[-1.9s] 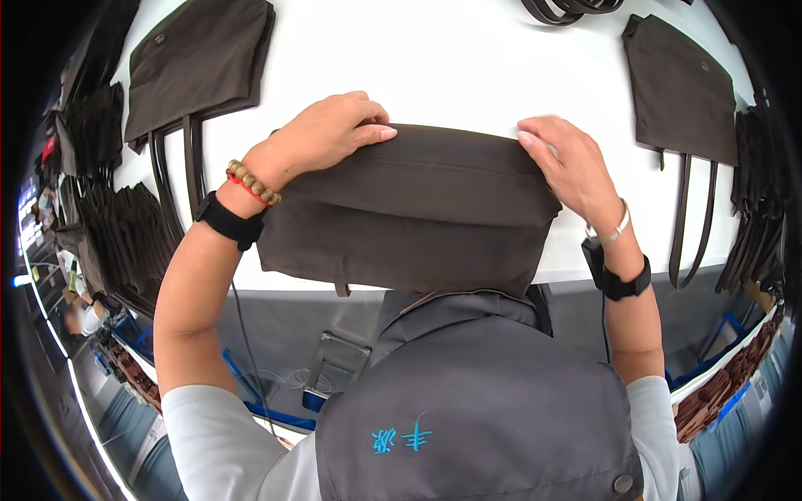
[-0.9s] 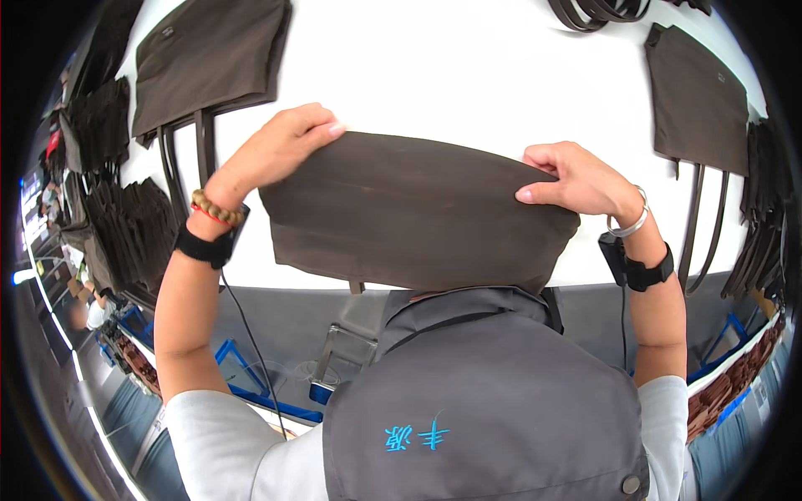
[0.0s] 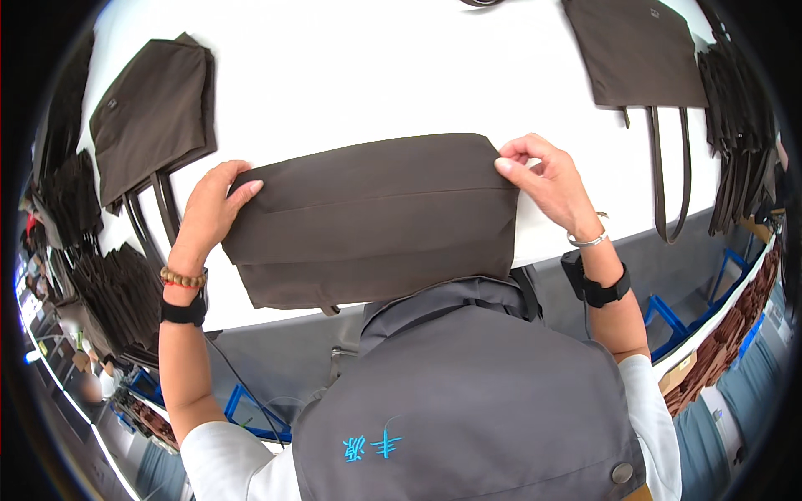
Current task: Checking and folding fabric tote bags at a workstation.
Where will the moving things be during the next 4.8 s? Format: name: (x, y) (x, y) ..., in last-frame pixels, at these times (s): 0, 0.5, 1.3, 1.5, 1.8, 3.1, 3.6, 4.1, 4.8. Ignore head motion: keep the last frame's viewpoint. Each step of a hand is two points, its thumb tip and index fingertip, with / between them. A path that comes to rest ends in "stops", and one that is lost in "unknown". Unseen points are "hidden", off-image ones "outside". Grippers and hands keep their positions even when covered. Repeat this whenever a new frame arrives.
dark brown fabric tote bag: (373, 225) (382, 235) (395, 235) (399, 230) (374, 233) (364, 226) (356, 226) (366, 220) (355, 231)
left hand: (255, 177)/(248, 168) (458, 157)/(441, 154) (470, 153)/(461, 148) (473, 144)/(460, 140) (453, 146)/(444, 135) (233, 201)/(241, 204) (243, 178)/(235, 172) (231, 171)/(222, 168) (253, 228)/(236, 227)
right hand: (499, 162)/(502, 161) (486, 178)/(496, 174) (480, 165)/(480, 161) (478, 150)/(487, 158) (487, 156)/(509, 169) (505, 147)/(505, 160) (503, 132)/(512, 161) (513, 112)/(512, 137) (516, 179)/(526, 206)

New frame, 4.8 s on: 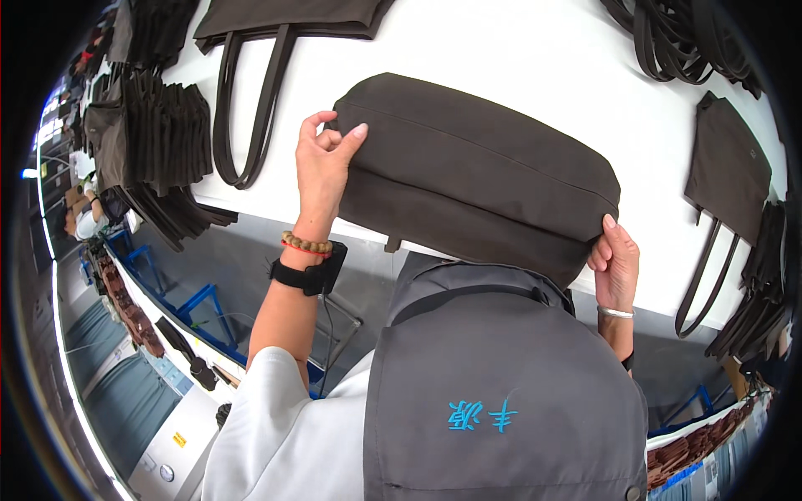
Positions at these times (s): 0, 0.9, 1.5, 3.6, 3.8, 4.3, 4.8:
left hand: (362, 127)/(337, 118) (338, 93)/(323, 74) (414, 184)/(415, 113) (380, 83)/(367, 93) (359, 83)/(351, 90) (360, 77)/(356, 82) (520, 186)/(534, 133)
right hand: (610, 214)/(607, 240) (612, 194)/(627, 185) (594, 220)/(614, 186) (598, 173)/(600, 189) (594, 180)/(595, 196) (595, 168)/(593, 191) (598, 169)/(597, 191)

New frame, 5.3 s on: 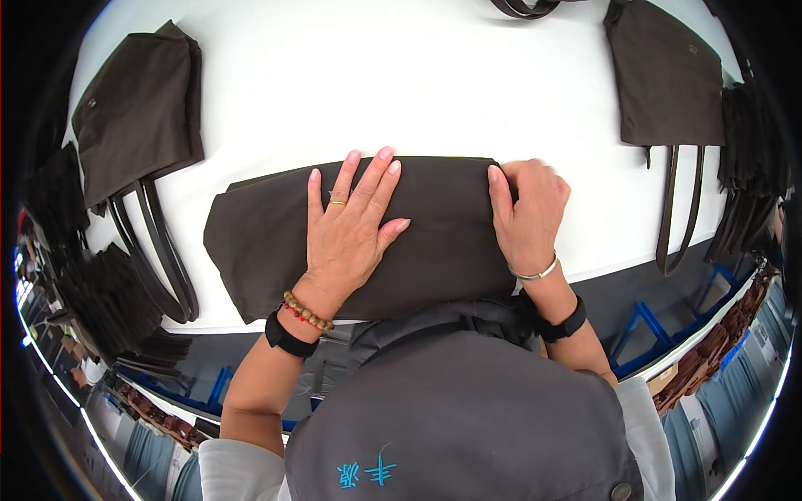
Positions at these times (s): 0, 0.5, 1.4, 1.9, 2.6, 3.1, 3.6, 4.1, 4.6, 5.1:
dark brown fabric tote bag: (370, 240) (355, 240) (348, 238) (343, 242) (365, 243) (368, 240) (365, 246) (358, 240) (356, 238) (367, 248)
right hand: (495, 171)/(504, 175) (446, 220)/(451, 164) (475, 209)/(480, 161) (471, 208)/(477, 160) (405, 221)/(387, 173) (443, 207)/(459, 146) (433, 204)/(423, 157) (450, 201)/(455, 146) (455, 201)/(464, 145) (449, 197)/(458, 139)

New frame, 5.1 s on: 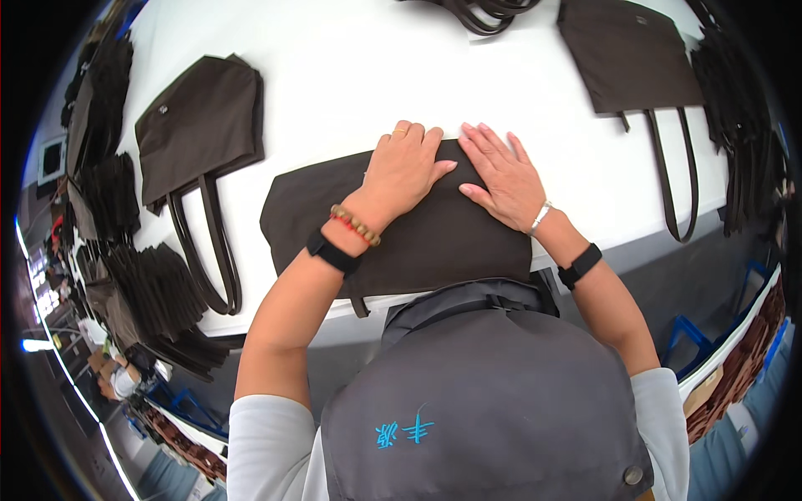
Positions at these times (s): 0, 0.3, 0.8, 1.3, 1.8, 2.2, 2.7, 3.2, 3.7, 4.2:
dark brown fabric tote bag: (401, 232) (420, 226) (411, 181) (666, 215) (461, 219) (455, 227) (450, 216) (440, 226) (447, 222) (455, 217)
left hand: (446, 159)/(433, 134) (461, 167)/(435, 156) (340, 118)/(333, 105) (312, 36)/outside (371, 246)/(360, 238) (418, 265)/(395, 256) (401, 253)/(388, 253) (395, 244)/(381, 232) (409, 248)/(386, 245) (415, 245)/(394, 247)
right hand: (466, 186)/(467, 137) (521, 179)/(544, 138) (519, 210)/(507, 183) (728, 378)/(763, 328) (492, 231)/(483, 212) (404, 216)/(404, 210) (395, 185)/(401, 183) (397, 188)/(403, 187) (400, 185)/(408, 182) (399, 188)/(411, 178)

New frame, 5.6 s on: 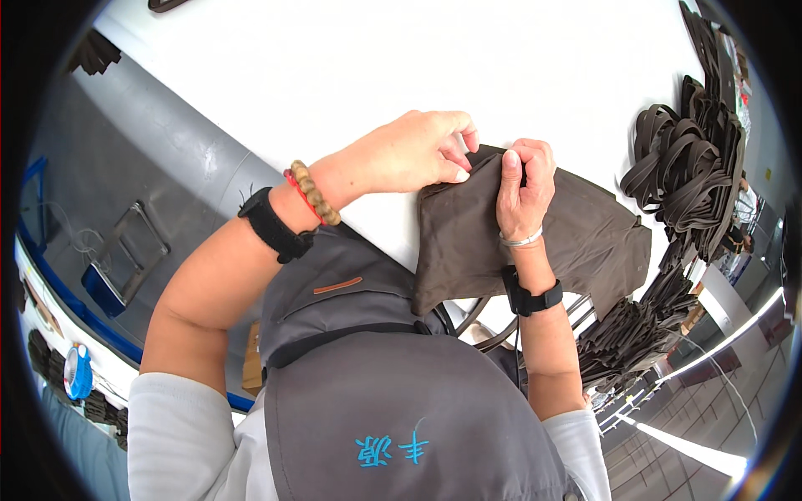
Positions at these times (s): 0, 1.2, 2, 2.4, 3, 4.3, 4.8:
left hand: (459, 168)/(463, 145) (467, 161)/(468, 147) (433, 202)/(415, 157) (429, 198)/(418, 172) (422, 202)/(410, 179) (437, 209)/(425, 199) (472, 226)/(485, 217)
right hand: (503, 150)/(508, 154) (498, 150)/(501, 154) (480, 149)/(498, 152) stops

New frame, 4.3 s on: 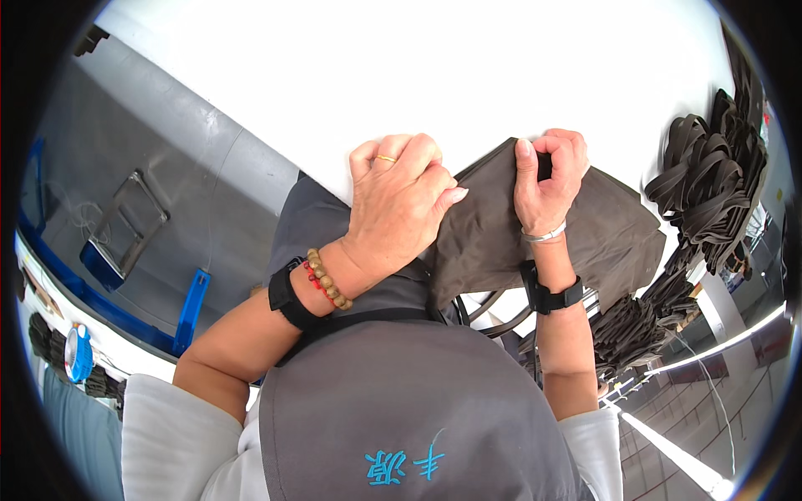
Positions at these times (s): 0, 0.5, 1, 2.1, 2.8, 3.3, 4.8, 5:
dark brown fabric tote bag: (539, 228) (547, 239) (560, 231) (564, 167) (539, 224) (550, 256) stops
left hand: (460, 199)/(448, 187) (496, 222)/(511, 214) (509, 207)/(550, 179) (535, 53)/(583, 71) (561, 218)/(582, 213) (566, 248)/(566, 240) (528, 254)/(554, 262) (530, 249)/(556, 268)
right hand: (513, 140)/(531, 145) (512, 133)/(529, 134) (488, 249)/(519, 218) (574, 243)/(552, 251) (486, 290)/(496, 289) (507, 271)/(527, 274) (504, 269)/(515, 276) (513, 277)/(518, 273)

